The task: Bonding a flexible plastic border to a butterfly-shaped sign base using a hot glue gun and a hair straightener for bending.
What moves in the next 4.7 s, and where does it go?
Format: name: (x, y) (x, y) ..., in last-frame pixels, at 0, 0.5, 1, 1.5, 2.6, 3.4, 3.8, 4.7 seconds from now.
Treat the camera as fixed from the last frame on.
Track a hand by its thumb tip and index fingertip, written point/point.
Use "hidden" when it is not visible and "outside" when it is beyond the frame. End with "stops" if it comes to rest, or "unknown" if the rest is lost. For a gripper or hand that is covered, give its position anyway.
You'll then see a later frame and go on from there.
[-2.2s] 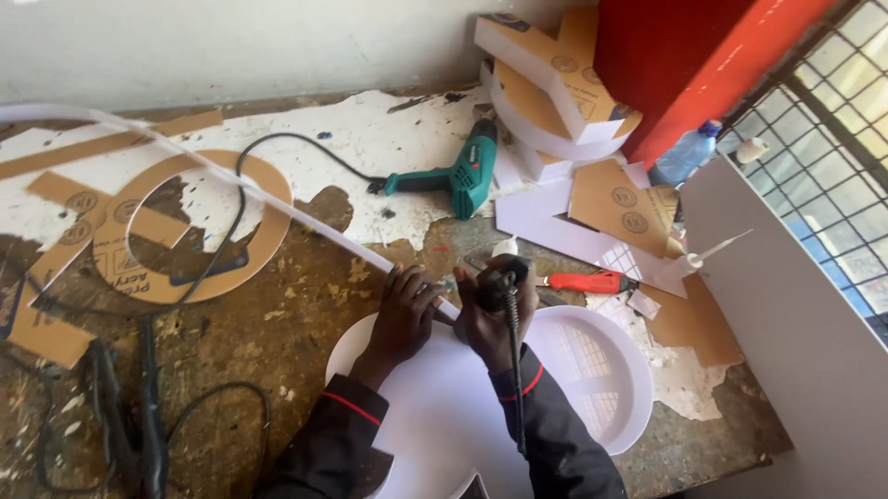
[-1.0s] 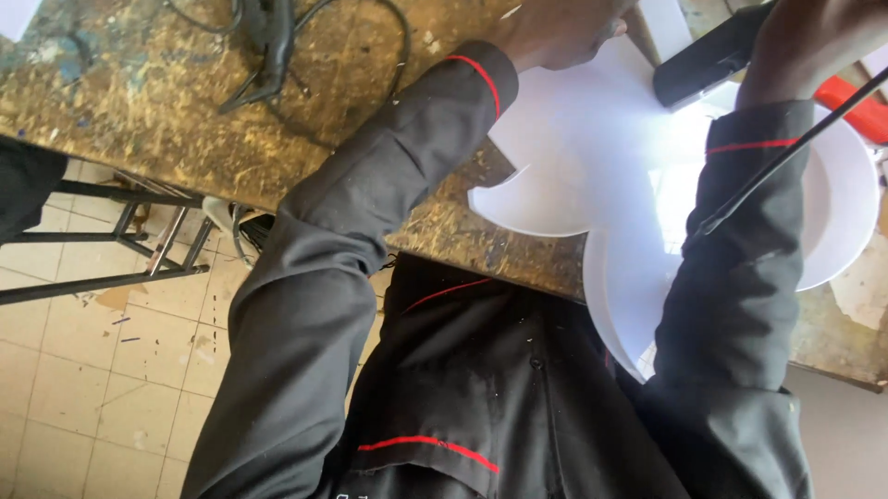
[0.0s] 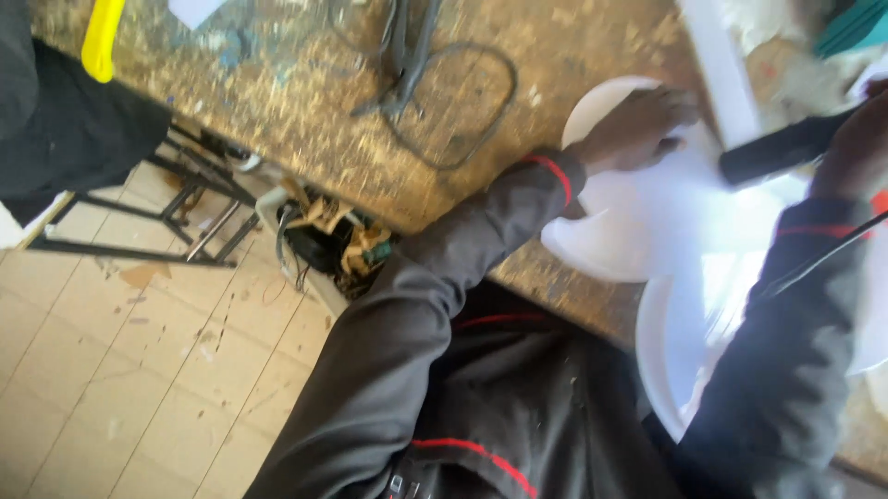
black hair straightener: hidden (850, 142) (847, 154) (786, 141) (798, 124) (796, 125) (784, 120) outside
white flexible plastic strip: (721, 69) outside outside outside outside outside outside outside
left hand: (682, 145)/(700, 117) (719, 106)/(751, 106) (718, 110)/(757, 94) (672, 101)/(698, 98) (693, 90)/(690, 94) (701, 87)/(693, 94) (681, 93)/(689, 93) (677, 97)/(696, 94)

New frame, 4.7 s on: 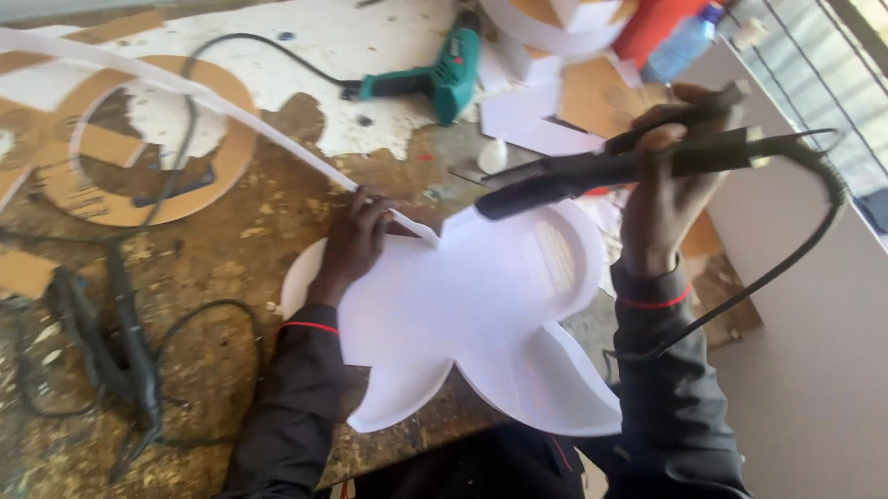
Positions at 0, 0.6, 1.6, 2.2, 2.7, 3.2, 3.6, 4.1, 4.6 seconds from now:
black hair straightener: (617, 164) (728, 257) (672, 240) (655, 256) stops
white flexible plastic strip: (257, 128) (305, 142) (306, 154) (311, 152) (306, 166) (378, 180) stops
white butterfly-shaped sign base: (451, 305) (451, 305) (451, 305) (451, 305) (460, 321) (480, 308) (483, 311) (481, 307) (473, 314)
left hand: (384, 216)/(395, 204) (390, 210)/(400, 204) (391, 213)/(401, 205) (406, 217)/(395, 211) (415, 227)/(415, 230) (454, 215)/(454, 225) (459, 218)/(455, 228) (461, 215)/(457, 224) (446, 203)/(441, 217)
right hand: (664, 128)/(677, 102) (797, 272)/(777, 272) (777, 339)/(754, 317) (500, 283)/(493, 264) (467, 214)/(479, 216) (512, 213)/(509, 221) (511, 216)/(509, 223) (501, 221)/(494, 221) (479, 261)/(492, 246)

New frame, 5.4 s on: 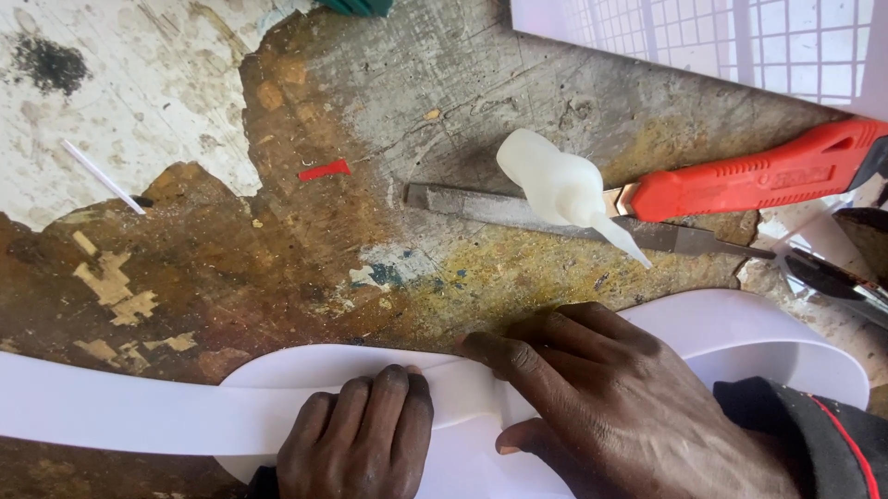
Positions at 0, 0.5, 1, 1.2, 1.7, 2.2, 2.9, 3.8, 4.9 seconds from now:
white flexible plastic strip: (194, 419) (190, 420) (184, 429) (186, 428) (187, 427) (187, 434) (188, 436) (39, 491) (168, 447)
white butterfly-shaped sign base: (479, 469) (475, 470) (479, 473) (476, 472) (472, 472) (486, 473) (478, 470) (496, 443) (494, 467)
flat metal file: (583, 226) (583, 226) (583, 226) (583, 226) (583, 226) (583, 226) (583, 226) (592, 250) (682, 250)
red utility knife: (749, 179) (749, 179) (749, 179) (749, 179) (749, 179) (749, 179) (749, 179) (649, 228) (757, 175)
left hand: (407, 379)/(407, 382) (410, 370)/(407, 383) (407, 374)/(406, 391) (405, 371)/(405, 386) (404, 370)/(405, 389) (407, 370)/(405, 403) (412, 384)/(411, 376) (371, 403)/(395, 422) (387, 392)/(396, 404)
right hand: (491, 445)/(473, 345) (485, 439)/(451, 317) (479, 443)/(451, 317) (477, 440)/(451, 319) (471, 435)/(443, 321) (512, 457)/(502, 365) (499, 456)/(521, 397) (694, 218)/(724, 268) (656, 304)/(643, 308)

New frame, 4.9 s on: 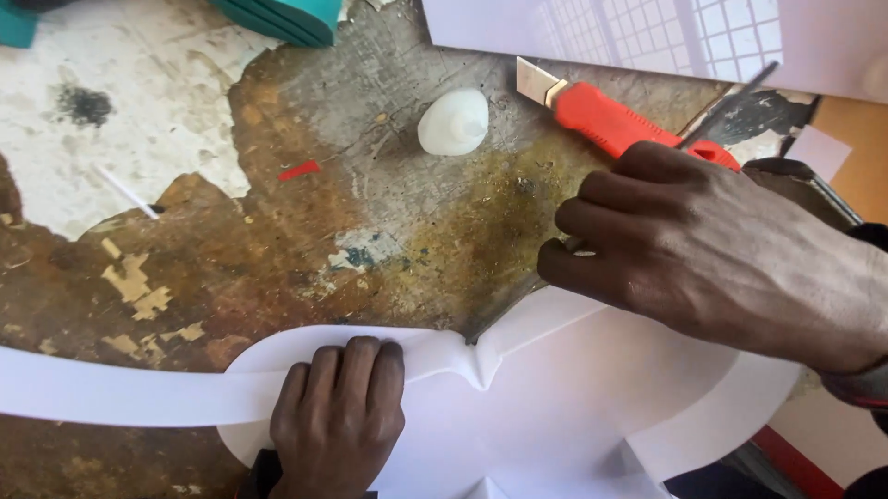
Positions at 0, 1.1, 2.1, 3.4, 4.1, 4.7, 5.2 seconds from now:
white flexible plastic strip: (187, 398) (210, 384) stops
white butterfly-shaped sign base: (486, 437) (488, 421) (495, 425) (491, 414) stops
flat metal file: (617, 211) (591, 187) (585, 189) (593, 195) stops
left hand: (370, 351)/(382, 368) (394, 337)/(393, 348) (403, 334)/(398, 360) (397, 330)/(395, 367) (400, 337)/(400, 369) (403, 344)/(402, 368) (400, 337)/(399, 369)
right hand: (596, 256)/(583, 259) (545, 205)/(573, 223) (541, 213)/(587, 236) (539, 220)/(588, 249) (544, 211)/(590, 248) stops

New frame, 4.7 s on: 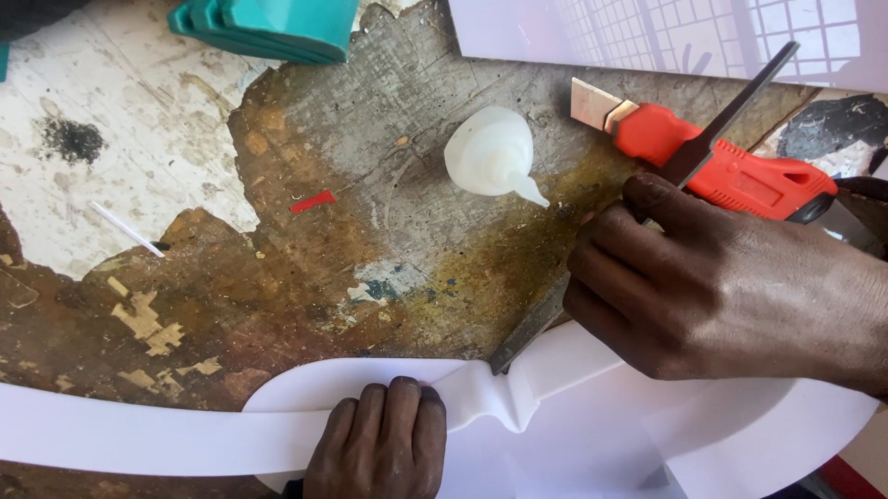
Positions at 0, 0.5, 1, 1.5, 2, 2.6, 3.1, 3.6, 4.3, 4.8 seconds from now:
white flexible plastic strip: (215, 442) (216, 442) (216, 440) (196, 456) (62, 498) outside outside outside outside outside
white butterfly-shaped sign base: (524, 467) (523, 466) (524, 467) (528, 481) outside (528, 470) (519, 467) (515, 466) (517, 461) (519, 451)
flat metal file: (642, 212) (642, 211) (643, 207) (639, 222) (616, 231) (612, 245) (599, 231) (606, 223) stops
left hand: (422, 389)/(420, 408) (418, 379)/(418, 410) (419, 382)/(419, 409) (403, 395)/(416, 414) (392, 403)/(411, 420) (437, 391)/(425, 381) (430, 398)/(419, 386) (413, 400)/(417, 391) (420, 398)/(418, 390) (417, 391)/(418, 383)
right hand: (586, 247)/(638, 289) (584, 248)/(636, 287) (580, 245)/(640, 289) (579, 248)/(631, 282) (597, 232)/(617, 273) (586, 255)/(608, 262) (614, 232)/(603, 254) (619, 231)/(597, 253) (634, 228)/(596, 245) (632, 225)/(590, 244)

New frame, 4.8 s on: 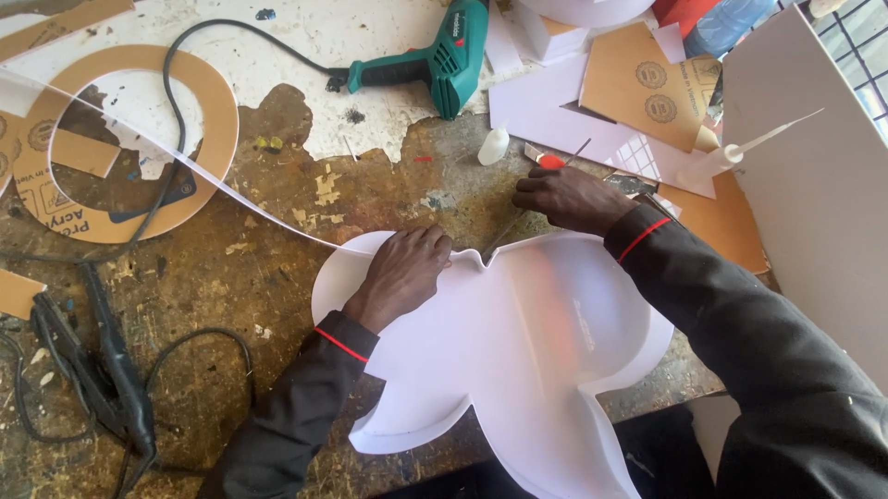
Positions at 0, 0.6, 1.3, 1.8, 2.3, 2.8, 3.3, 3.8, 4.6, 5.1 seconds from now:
white flexible plastic strip: (222, 187) (229, 192) (276, 203) (338, 223) (351, 224) (354, 225) (354, 225) (348, 225) stops
white butterfly-shaped sign base: (483, 334) (482, 337) (485, 327) (489, 303) (495, 297) stops
flat metal file: (536, 198) (536, 201) (537, 198) (547, 187) (550, 182) stops
right hand: (549, 203)/(532, 208) (546, 201)/(532, 207) (533, 202)/(534, 212) (530, 194)/(544, 211) (533, 188)/(549, 209) (533, 190)/(548, 210) (533, 192)/(547, 211) (534, 190)/(549, 210) stops

